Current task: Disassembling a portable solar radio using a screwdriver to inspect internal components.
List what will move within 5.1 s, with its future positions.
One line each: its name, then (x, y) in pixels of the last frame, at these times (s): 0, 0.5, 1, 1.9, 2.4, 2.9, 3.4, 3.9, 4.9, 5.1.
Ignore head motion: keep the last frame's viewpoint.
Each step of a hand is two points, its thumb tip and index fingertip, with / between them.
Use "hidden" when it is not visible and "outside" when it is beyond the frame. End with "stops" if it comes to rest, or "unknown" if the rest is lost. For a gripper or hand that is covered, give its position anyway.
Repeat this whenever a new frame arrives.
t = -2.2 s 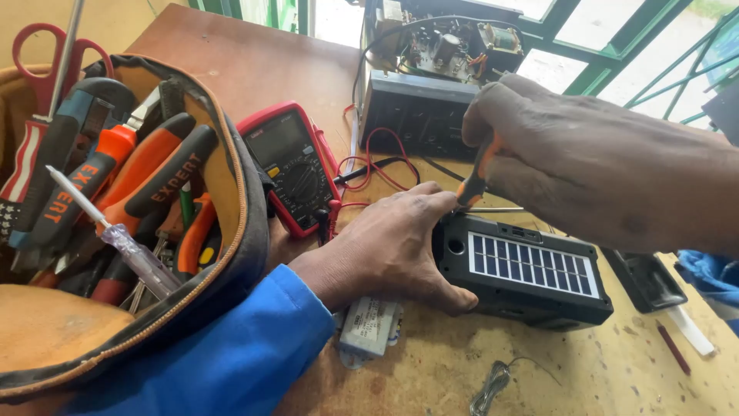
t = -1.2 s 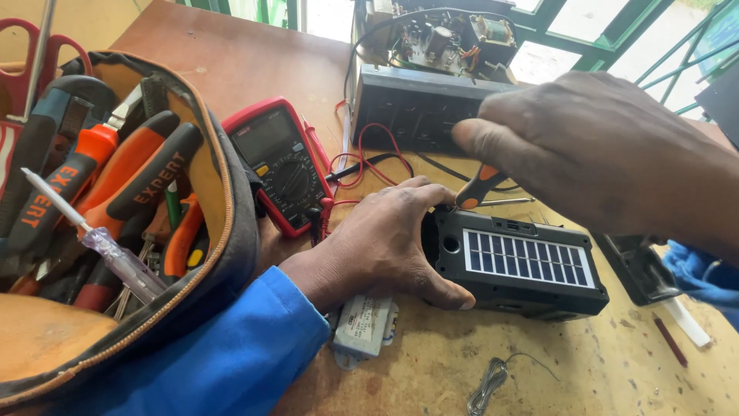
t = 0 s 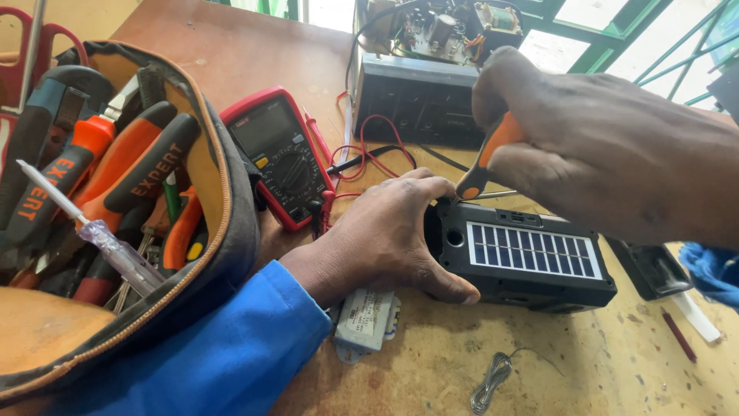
black portable solar radio: (521, 260) (522, 257) (523, 258) (522, 259) (530, 257) (526, 258) (526, 259) (527, 259) (538, 280) (540, 280)
orange and grey screwdriver: (490, 156) (480, 164) (491, 168) (495, 157) (497, 163) (490, 164) (495, 163) (488, 159) (670, 237) (654, 240)
left hand: (472, 303)/(456, 208) (474, 305)/(455, 207) (475, 306)/(455, 215) (476, 304)/(459, 215) (481, 304)/(459, 192) (481, 304)/(457, 189) (480, 305)/(455, 192) (481, 306)/(451, 179) (468, 338)/(485, 222) (467, 340)/(486, 223)
right hand: (505, 157)/(500, 127) (474, 132)/(483, 124) (481, 137)/(500, 125) (498, 159)/(498, 110) (461, 153)/(502, 163) (455, 130)/(494, 148) (464, 128)/(502, 140) (460, 142)/(497, 137) (609, 285)/(633, 253) (593, 299)/(608, 261)

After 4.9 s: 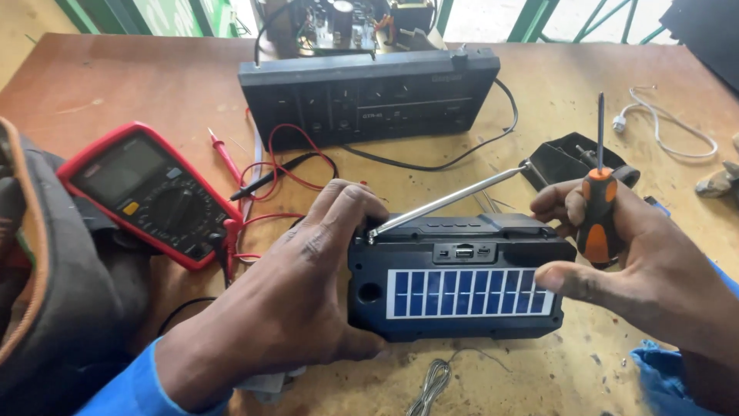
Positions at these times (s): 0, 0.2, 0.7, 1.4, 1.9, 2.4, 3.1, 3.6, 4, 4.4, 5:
black portable solar radio: (458, 281) (462, 281) (465, 284) (464, 281) (464, 282) (462, 281) (460, 256) (469, 247) (474, 253) (477, 253) (466, 267)
orange and grey screwdriver: (597, 208) (581, 213) (587, 216) (585, 215) (598, 214) (589, 217) (607, 218) (660, 235) (671, 256) (673, 261) (637, 236)
left hand: (381, 363)/(381, 231) (382, 364)/(384, 231) (407, 316)/(386, 241) (409, 313)/(408, 233) (410, 316)/(406, 235) (409, 316)/(407, 232) (398, 312)/(409, 237) (374, 266)/(412, 270) (393, 264)/(434, 282) (398, 288)/(445, 279) (403, 320)/(469, 265)
right hand: (541, 271)/(566, 230) (527, 289)/(542, 243) (534, 296)/(546, 245) (533, 288)/(561, 242) (536, 291)/(555, 243) (532, 287)/(538, 241) (529, 302)/(567, 241) (533, 294)/(610, 243) (545, 305)/(622, 263) (554, 304)/(622, 272) (519, 311)/(599, 261)

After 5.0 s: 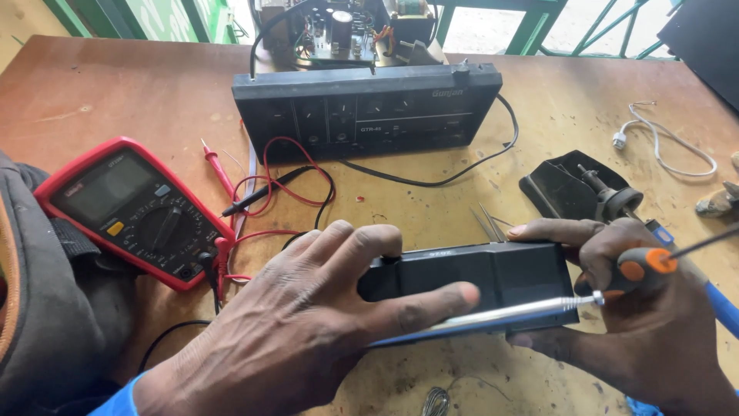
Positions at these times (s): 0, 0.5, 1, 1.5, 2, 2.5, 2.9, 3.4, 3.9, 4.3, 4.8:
black portable solar radio: (465, 289) (458, 280) (450, 275) (444, 269) (446, 275) (425, 279) (425, 279) (425, 279) (425, 279) (425, 279) (407, 283)
orange and grey screwdriver: (644, 263) (673, 196) outside (736, 313) (660, 274) (550, 273) (543, 267) (556, 264) (520, 273) (531, 271) (482, 277)
left hand: (399, 348)/(470, 293) (413, 326)/(420, 230) (407, 272)/(388, 224) (400, 263)/(379, 221) (394, 273)/(397, 221) (360, 303)/(370, 243) (345, 278)/(352, 268) (347, 275)/(348, 280) (343, 285)/(343, 284) (334, 313)/(352, 267) (291, 294)/(333, 259)
right hand: (520, 337)/(604, 288) (618, 192)/(575, 196) (708, 302)/(715, 291) (698, 294)/(710, 285) (681, 292)/(693, 268) (538, 277)/(547, 238) (525, 273)/(535, 229) (528, 279)/(572, 227) (490, 283)/(534, 232) (493, 284)/(539, 230) (444, 301)/(473, 247)

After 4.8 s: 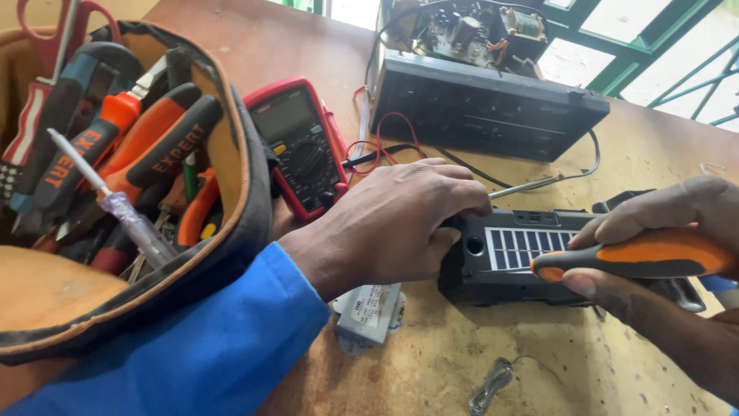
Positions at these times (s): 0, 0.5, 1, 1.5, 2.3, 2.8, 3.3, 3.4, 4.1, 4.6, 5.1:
black portable solar radio: (525, 258) (520, 258) (519, 256) (520, 258) (534, 270) (537, 266) (528, 274) (528, 274) (527, 272) (527, 264) (522, 265)
orange and grey screwdriver: (618, 259) (616, 246) (617, 255) (571, 254) (544, 242) (539, 247) (528, 246) (533, 244) (532, 244) (538, 243) (529, 234)
left hand: (438, 240)/(477, 219) (437, 243)/(463, 228) (432, 240)/(462, 225) (443, 245)/(463, 240) (471, 314)/(471, 241) (475, 311)/(471, 246) (480, 310)/(492, 213) (477, 309)/(476, 236) (480, 310)/(481, 234) (477, 315)/(476, 244) (479, 313)/(477, 239)
right hand: (573, 274)/(612, 234) (570, 259)/(572, 238) (569, 265)/(581, 238) (531, 279)/(545, 243) (503, 249)/(553, 228) (546, 277)/(533, 222) (501, 232)/(544, 222) (500, 229)/(547, 224) (497, 234)/(559, 231) (552, 285)/(548, 215) (511, 231)/(529, 201)

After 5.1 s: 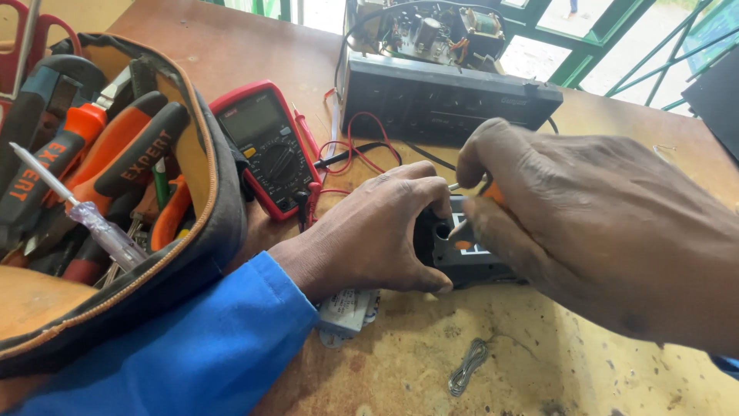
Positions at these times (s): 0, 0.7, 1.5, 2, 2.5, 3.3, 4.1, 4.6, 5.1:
black portable solar radio: (485, 246) (481, 243) (509, 241) (519, 244) (538, 244) (531, 246) stops
orange and grey screwdriver: (480, 214) (479, 215) (618, 165) (726, 278) outside (657, 240) (664, 240) (648, 237) (632, 234)
left hand: (447, 294)/(440, 224) (444, 296)/(438, 227) (439, 295)/(442, 224) (442, 299)/(454, 224) (486, 300)/(481, 223) (538, 227)/(540, 198) (549, 169)/(529, 186) (540, 153)/(527, 167) (536, 155)/(528, 159)
right hand: (463, 211)/(479, 183) (487, 230)/(487, 187) (609, 175)/(585, 195) (716, 266)/(723, 266) outside (697, 235)/(681, 230) (691, 244)/(670, 222) (680, 249)/(659, 222) (679, 247)/(642, 230)

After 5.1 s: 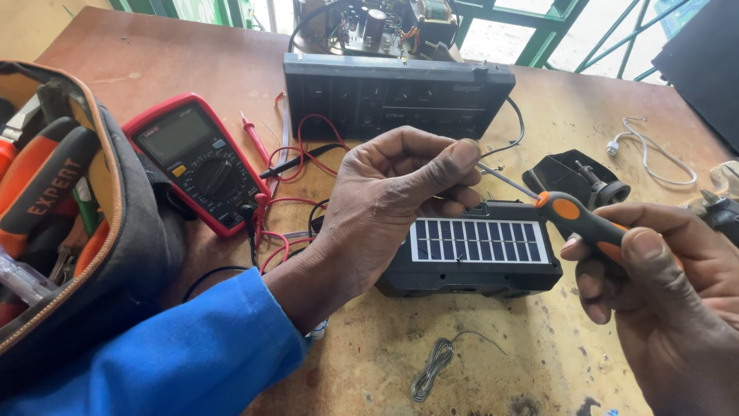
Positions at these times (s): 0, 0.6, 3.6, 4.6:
black portable solar radio: (470, 250) (470, 250) (490, 291) (488, 295)
orange and grey screwdriver: (589, 226) (641, 214) (481, 238) (480, 235)
left hand: (466, 156)/(465, 159) (483, 193)/(480, 165) (459, 244)/(477, 230) (456, 241)/(487, 229)
right hand: (634, 238)/(600, 220) (667, 237)/(673, 198) (459, 218)/(489, 190) (487, 247)/(473, 210)

